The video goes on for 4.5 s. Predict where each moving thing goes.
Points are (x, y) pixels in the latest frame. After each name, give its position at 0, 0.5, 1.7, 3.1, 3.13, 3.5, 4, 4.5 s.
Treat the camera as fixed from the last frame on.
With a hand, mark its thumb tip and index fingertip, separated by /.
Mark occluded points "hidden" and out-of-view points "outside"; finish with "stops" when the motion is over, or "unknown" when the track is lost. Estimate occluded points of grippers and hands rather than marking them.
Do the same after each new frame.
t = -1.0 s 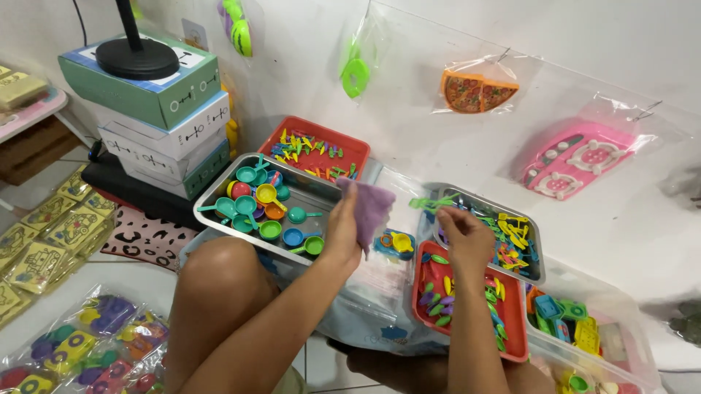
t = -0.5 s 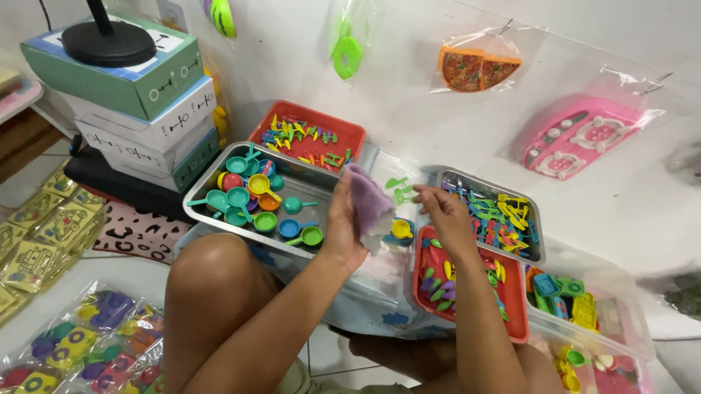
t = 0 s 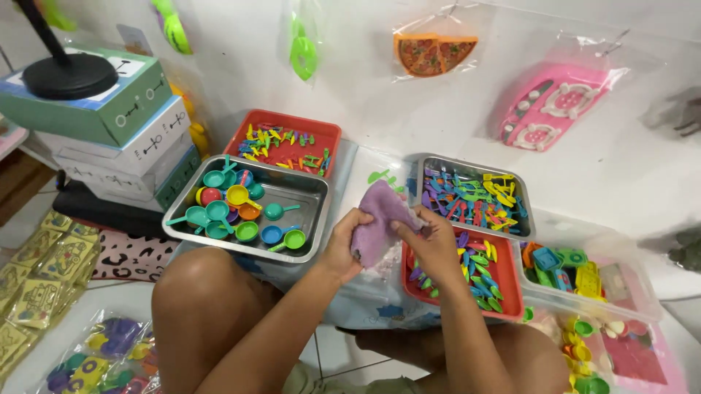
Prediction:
purple cloth: (380, 219) (511, 225) (539, 230) (496, 258) (496, 257) (490, 263) (485, 269) (475, 266)
small yellow toy vegetable piece: hidden hidden (460, 238) (476, 232) (476, 231) (465, 227) (464, 237) (464, 234)
left hand: (380, 204)/(387, 205) (446, 225)/(444, 211) (456, 238)/(454, 236) (470, 238)/(471, 233) (469, 238)/(470, 233) (461, 232)/(461, 228) (457, 230)/(458, 232) (455, 233)/(459, 231)
right hand: (391, 229)/(395, 221) (543, 207)/(538, 210) (557, 227)/(561, 233) (468, 245)/(476, 223) (470, 244)/(478, 224) (495, 238)/(495, 225) (473, 240)/(469, 227) (473, 229)/(472, 216)

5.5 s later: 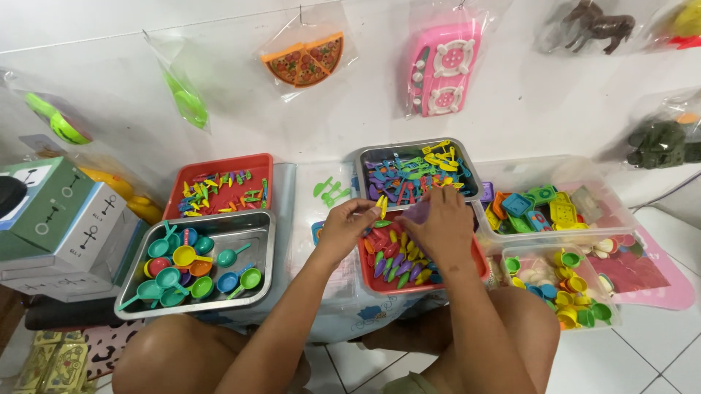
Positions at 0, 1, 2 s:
purple cloth: (418, 212) (450, 185) (331, 223)
small yellow toy vegetable piece: (381, 205) (352, 196) (315, 206)
left hand: (378, 212)/(378, 205) (341, 206)/(347, 197) (322, 214)/(321, 205)
right hand: (398, 223)/(428, 204) (465, 165)/(459, 171) (340, 213)/(340, 202)

